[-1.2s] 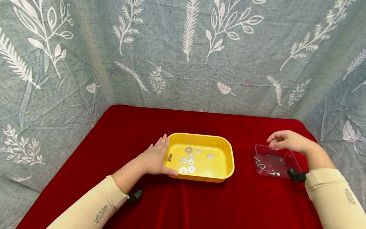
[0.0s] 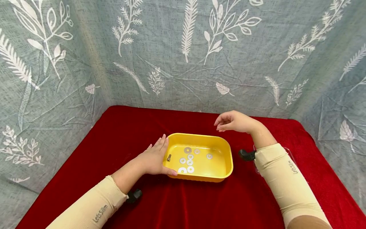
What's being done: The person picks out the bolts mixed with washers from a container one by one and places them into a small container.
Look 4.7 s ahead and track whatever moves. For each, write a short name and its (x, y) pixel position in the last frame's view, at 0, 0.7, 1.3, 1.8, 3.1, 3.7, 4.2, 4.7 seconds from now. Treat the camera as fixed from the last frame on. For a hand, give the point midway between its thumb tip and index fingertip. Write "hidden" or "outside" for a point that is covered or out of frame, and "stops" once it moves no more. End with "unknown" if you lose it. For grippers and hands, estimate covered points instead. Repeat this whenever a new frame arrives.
small silver bolt: (169, 158) (169, 158) (169, 158) (169, 158) (170, 157) (172, 157) (173, 151) (181, 142)
right hand: (208, 128) (179, 139) (171, 152) (168, 155) (165, 157) (167, 156) (168, 150) (175, 142)

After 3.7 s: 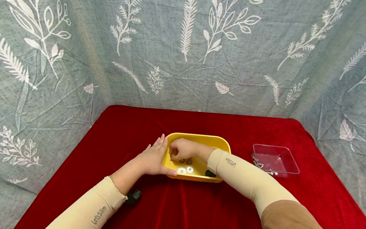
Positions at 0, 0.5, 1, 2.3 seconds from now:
small silver bolt: (171, 156) (172, 151) (180, 142) (231, 132)
right hand: (166, 156) (167, 150) (174, 142) (223, 133)

